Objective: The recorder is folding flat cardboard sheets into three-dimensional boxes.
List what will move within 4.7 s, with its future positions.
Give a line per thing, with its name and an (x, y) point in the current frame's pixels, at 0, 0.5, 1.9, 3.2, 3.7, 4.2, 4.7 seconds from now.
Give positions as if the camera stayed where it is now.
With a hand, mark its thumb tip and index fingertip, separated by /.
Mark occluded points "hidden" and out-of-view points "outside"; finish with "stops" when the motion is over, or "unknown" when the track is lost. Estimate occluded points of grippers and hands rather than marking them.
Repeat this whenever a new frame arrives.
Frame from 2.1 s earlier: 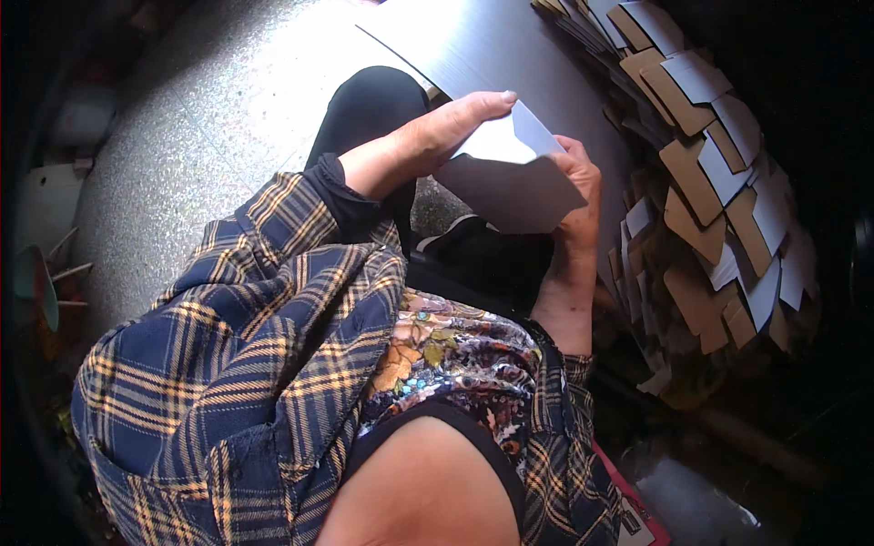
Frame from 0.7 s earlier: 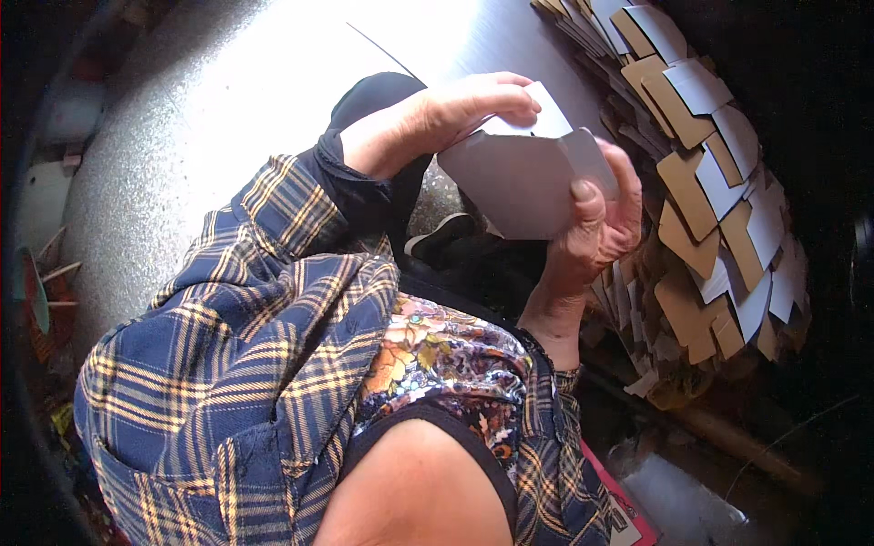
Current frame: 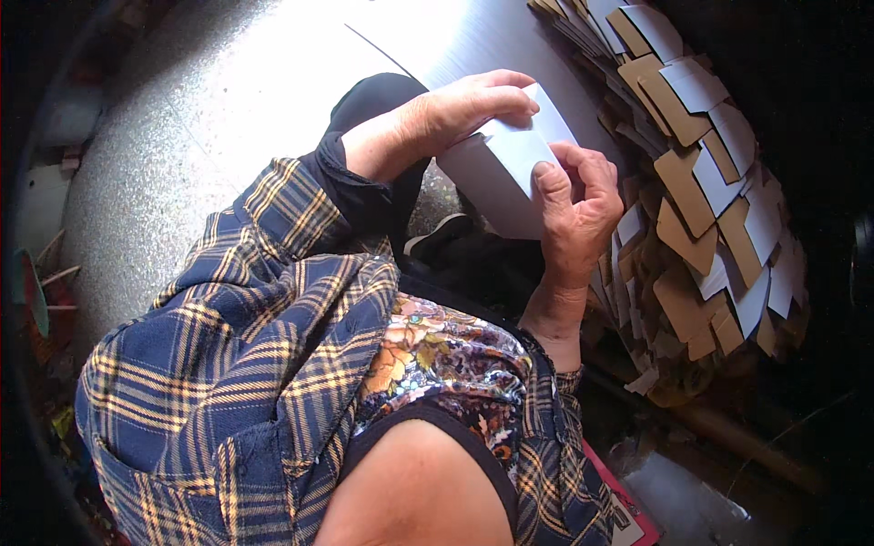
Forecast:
white cardboard box: (512, 164) (512, 166) (591, 167) (564, 111) (514, 75) (515, 79) (528, 76)
left hand: (529, 114)/(541, 92) (533, 105)/(534, 89) (460, 18)/(476, 18) (560, 132)/(550, 116) (585, 252)/(633, 248) outside unknown
right hand: (534, 162)/(549, 153) (544, 158)/(546, 158) (577, 202)/(681, 151) (571, 115)/(615, 90) (544, 117)/(559, 109) (539, 119)/(562, 103) (554, 123)/(567, 106)

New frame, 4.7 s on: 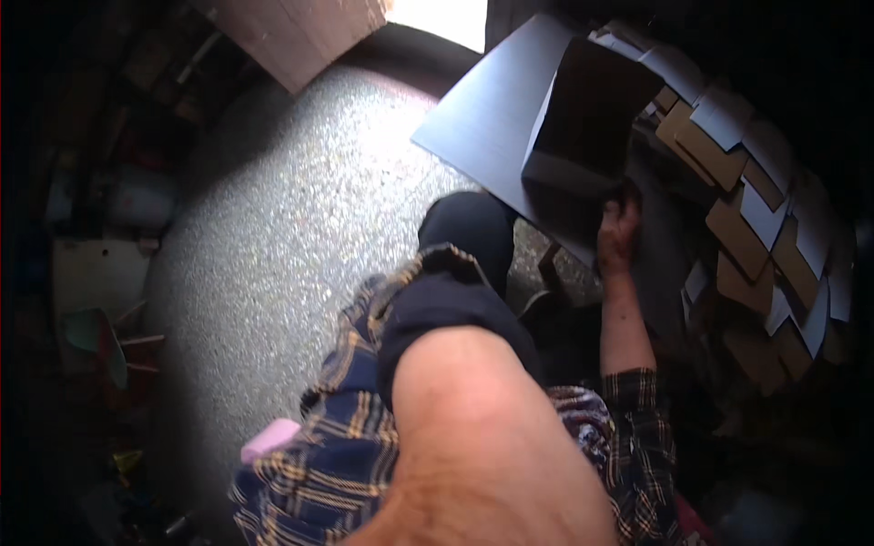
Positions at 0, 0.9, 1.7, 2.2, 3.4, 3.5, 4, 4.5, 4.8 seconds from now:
white cardboard box: (579, 157) (569, 145) (563, 145) (570, 150) (588, 140) (586, 139) (576, 146) stops
left hand: outside outside outside (564, 77)/(537, 34) (589, 123)/(564, 65) (591, 120)/(563, 64) (577, 93)/(565, 76) (558, 75)/(564, 80) (560, 87)/(566, 89)
right hand: (611, 198)/(618, 177) (601, 194)/(611, 173) (596, 192)/(606, 171) (597, 185)/(624, 166) (610, 155)/(628, 114) (613, 145)/(630, 110) (613, 137)/(622, 111) (607, 138)/(610, 116) (606, 143)/(612, 119)

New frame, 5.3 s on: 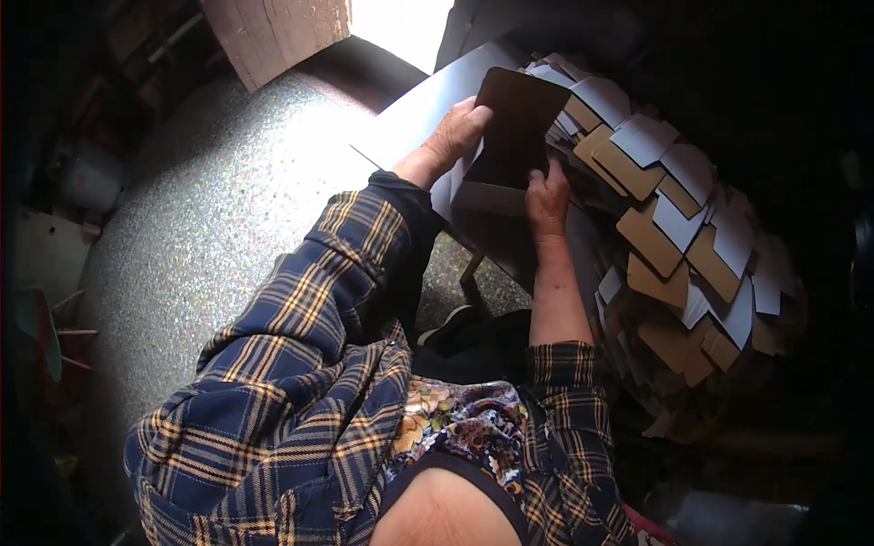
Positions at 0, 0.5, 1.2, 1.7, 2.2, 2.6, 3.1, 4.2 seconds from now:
white cardboard box: (503, 161) (495, 169) (542, 163) (534, 169) (570, 194) (551, 179) (500, 179) (505, 214)
left hand: (487, 111)/(498, 109) (497, 97)/(504, 102) (493, 95)/(510, 90) (522, 184)/(536, 99) (544, 206)/(564, 133) (519, 113)/(509, 126) (513, 111)/(476, 83) (535, 159)/(524, 156)
right hand: (529, 171)/(536, 148) (521, 166)/(542, 131) (590, 152)/(626, 134) (602, 169)/(627, 144) (624, 180)/(629, 184) (586, 193)/(595, 194) (520, 204)/(515, 207) (517, 192)/(538, 170)

